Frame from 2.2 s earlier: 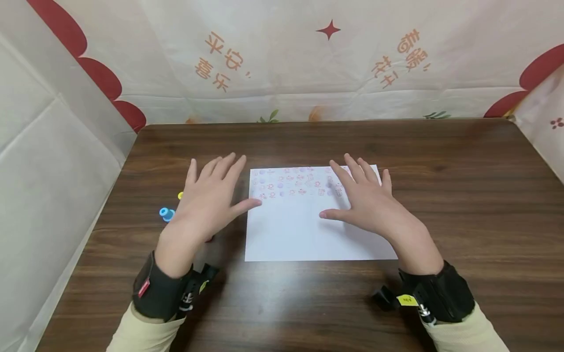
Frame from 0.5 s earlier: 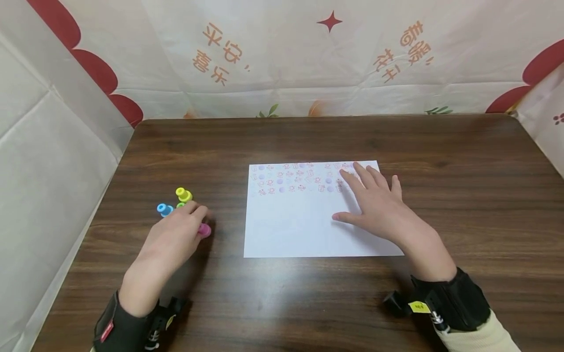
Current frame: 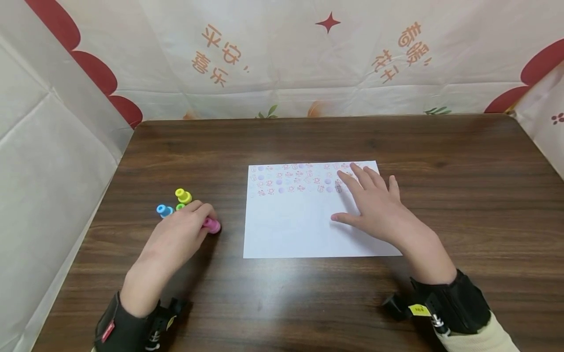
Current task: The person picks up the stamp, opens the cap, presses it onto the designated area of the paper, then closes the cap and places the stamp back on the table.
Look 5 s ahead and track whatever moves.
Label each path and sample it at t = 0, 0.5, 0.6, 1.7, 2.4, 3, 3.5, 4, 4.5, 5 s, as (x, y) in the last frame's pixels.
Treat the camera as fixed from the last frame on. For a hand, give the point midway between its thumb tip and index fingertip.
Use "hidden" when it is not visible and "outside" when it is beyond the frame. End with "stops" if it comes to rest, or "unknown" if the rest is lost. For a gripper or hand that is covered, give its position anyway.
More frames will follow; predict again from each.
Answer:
pink stamp: (211, 225) (242, 209) (249, 209) (288, 219) (260, 196) (248, 190) (250, 196) stops
pink stamp cap: (218, 227) (251, 209) (258, 209) (299, 218) (325, 196) (325, 198) (324, 198) (325, 197) (320, 198) (324, 200)
left hand: (222, 227) (251, 214) (257, 213) (298, 220) (269, 197) (259, 192) (260, 199) stops

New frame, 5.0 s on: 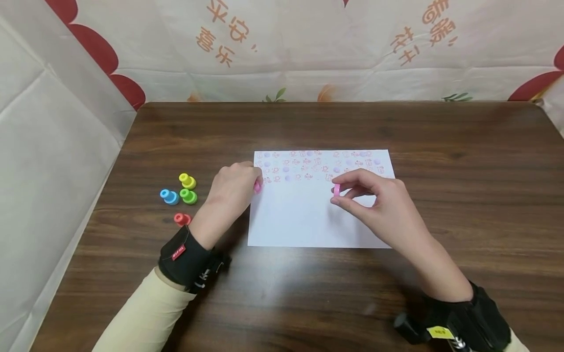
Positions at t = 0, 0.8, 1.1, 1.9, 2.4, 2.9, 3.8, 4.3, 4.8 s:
pink stamp: (257, 186) (258, 186) (259, 186) (258, 183) (268, 178) (285, 195) (299, 211) (301, 214) (306, 223)
pink stamp cap: (337, 191) (342, 194) (345, 197) (347, 198) (342, 199) (324, 205) (312, 211) (312, 215) (318, 224)
left hand: (265, 188) (264, 189) (265, 189) (267, 187) (280, 183) (298, 198) (311, 214) (314, 216) (317, 224)
right hand: (341, 193) (348, 196) (351, 198) (354, 202) (348, 202) (331, 207) (319, 214) (318, 219) (317, 219)

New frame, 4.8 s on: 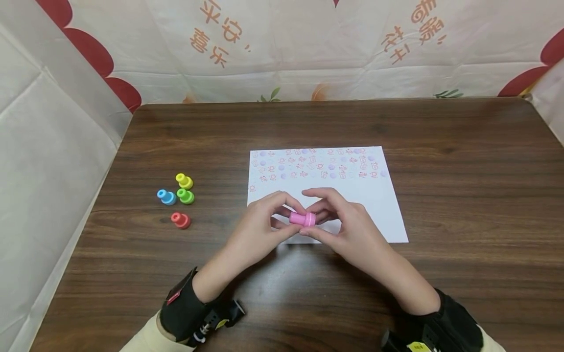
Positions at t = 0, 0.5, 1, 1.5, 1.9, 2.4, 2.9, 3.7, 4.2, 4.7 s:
pink stamp: (300, 219) (307, 213) (329, 198) (375, 180) (419, 174) (440, 176) (432, 182) (424, 193) stops
pink stamp cap: (313, 220) (318, 214) (342, 200) (385, 185) (409, 179) (428, 180) (423, 185) (417, 195) stops
left hand: (311, 221) (304, 214) (279, 204) (242, 196) (211, 194) (189, 199) (189, 210) (190, 216) stops
right hand: (311, 215) (317, 212) (337, 202) (379, 183) (421, 176) (445, 177) (440, 183) (434, 195) stops

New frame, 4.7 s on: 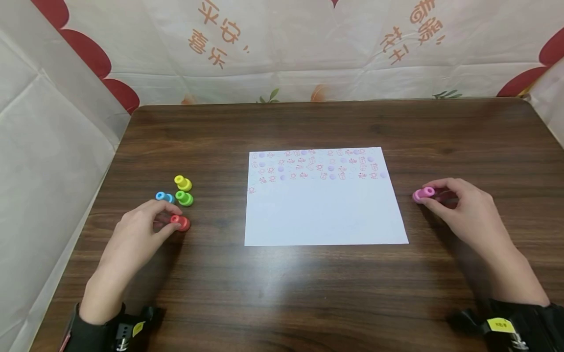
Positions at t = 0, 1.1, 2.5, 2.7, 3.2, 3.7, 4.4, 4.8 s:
red stamp: (180, 222) (193, 207) (258, 203) (269, 208) (285, 218) (288, 221) (262, 207) (258, 187)
red stamp cap: (185, 226) (202, 209) (268, 202) (279, 207) (295, 217) (298, 220) (325, 210) (326, 210)
left hand: (188, 220) (201, 207) (260, 206) (272, 211) (288, 220) (292, 223) (267, 209) (264, 188)
right hand: (433, 196) (424, 176) (327, 199) (317, 205) (303, 217) (303, 223) (331, 215) (333, 214)

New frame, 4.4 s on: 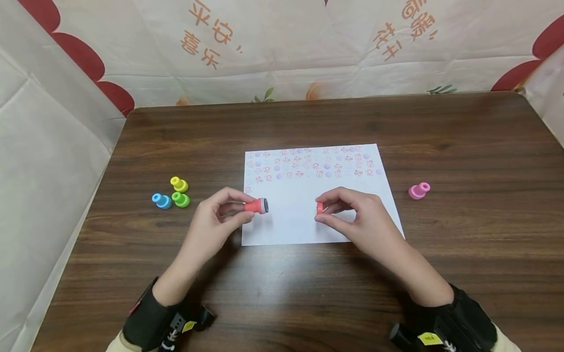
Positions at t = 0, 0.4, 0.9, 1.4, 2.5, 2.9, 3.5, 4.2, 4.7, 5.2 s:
red stamp: (256, 206) (252, 187) (254, 181) (254, 182) (258, 183) (258, 183) (258, 183) (258, 183) (261, 177) (277, 184)
left hand: (262, 208) (260, 188) (265, 182) (267, 184) (266, 187) (266, 185) (267, 183) (267, 185) (272, 182) (289, 187)

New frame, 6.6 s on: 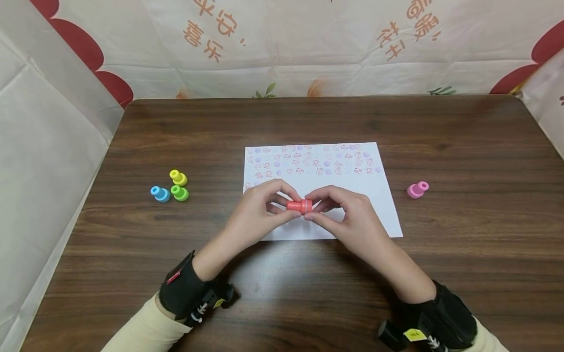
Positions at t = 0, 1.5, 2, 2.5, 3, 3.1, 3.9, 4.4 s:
red stamp: (298, 206) (310, 204) (324, 191) (357, 171) (389, 157) (398, 155) (454, 147) (471, 152)
red stamp cap: (309, 206) (322, 204) (337, 193) (369, 174) (402, 161) (410, 160) (446, 151) (462, 155)
left hand: (309, 208) (309, 207) (297, 199) (276, 186) (256, 176) (252, 174) (219, 166) (205, 164)
right hand: (314, 210) (322, 207) (336, 195) (366, 174) (398, 159) (406, 157) (456, 146) (473, 148)

